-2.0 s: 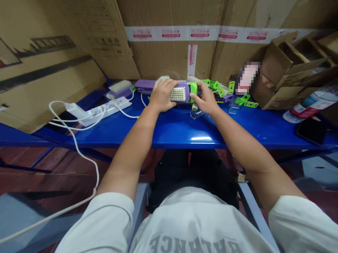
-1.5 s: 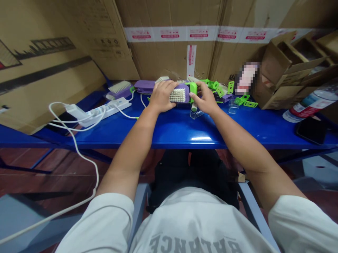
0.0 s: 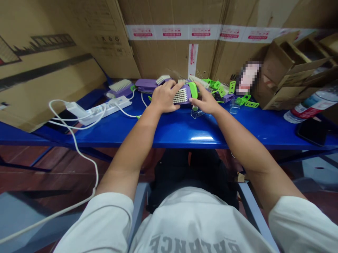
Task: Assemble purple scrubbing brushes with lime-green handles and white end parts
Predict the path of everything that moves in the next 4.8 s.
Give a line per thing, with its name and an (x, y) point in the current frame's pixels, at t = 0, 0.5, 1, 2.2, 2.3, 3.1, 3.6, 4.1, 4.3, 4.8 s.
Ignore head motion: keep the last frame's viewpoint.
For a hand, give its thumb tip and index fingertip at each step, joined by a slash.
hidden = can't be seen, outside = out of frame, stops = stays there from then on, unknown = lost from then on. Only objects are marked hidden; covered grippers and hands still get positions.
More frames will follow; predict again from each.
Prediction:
right hand: (187, 100)/(188, 82) (188, 98)/(187, 82) (188, 98)/(187, 84) (189, 100)/(186, 84) (189, 100)/(186, 84) (189, 95)/(187, 86) (190, 95)/(189, 90) (190, 95)/(188, 87) (191, 92)/(191, 83) (192, 93)/(191, 88)

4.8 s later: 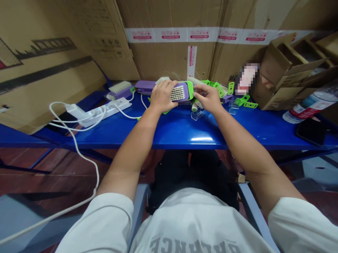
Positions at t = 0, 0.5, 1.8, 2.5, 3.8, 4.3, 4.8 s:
right hand: (192, 94)/(190, 89) (191, 94)/(190, 90) (187, 107)/(187, 85) stops

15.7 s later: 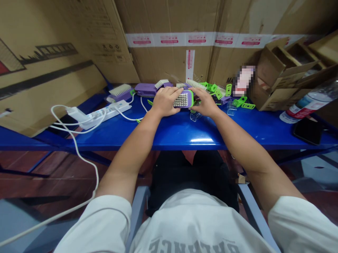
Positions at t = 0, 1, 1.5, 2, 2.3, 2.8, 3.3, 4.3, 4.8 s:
left hand: (177, 108)/(183, 89) (178, 108)/(184, 90) (178, 108)/(183, 90) (177, 108)/(183, 90) (177, 108)/(183, 90) (180, 109)/(186, 87) (182, 109)/(187, 87) (158, 108)/(161, 102) (158, 112)/(160, 109)
right hand: (190, 109)/(184, 90) (189, 110)/(184, 91) (189, 110)/(184, 91) (189, 110)/(184, 91) (189, 110)/(184, 91) (185, 111)/(183, 88) stops

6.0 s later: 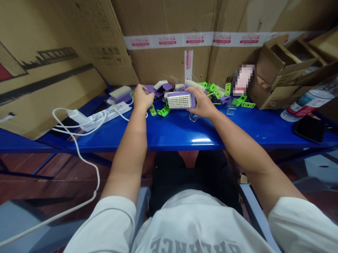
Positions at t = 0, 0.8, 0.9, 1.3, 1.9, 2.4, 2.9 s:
metal coil spring: (152, 97) (151, 82) (151, 82) (155, 83) (147, 76) (152, 74) (152, 76)
left hand: (150, 98)/(149, 91) (151, 95)/(153, 96) (151, 95)/(153, 95) (154, 97)/(154, 96) (154, 98)/(151, 90) (158, 100)/(155, 92) (157, 98)/(154, 92)

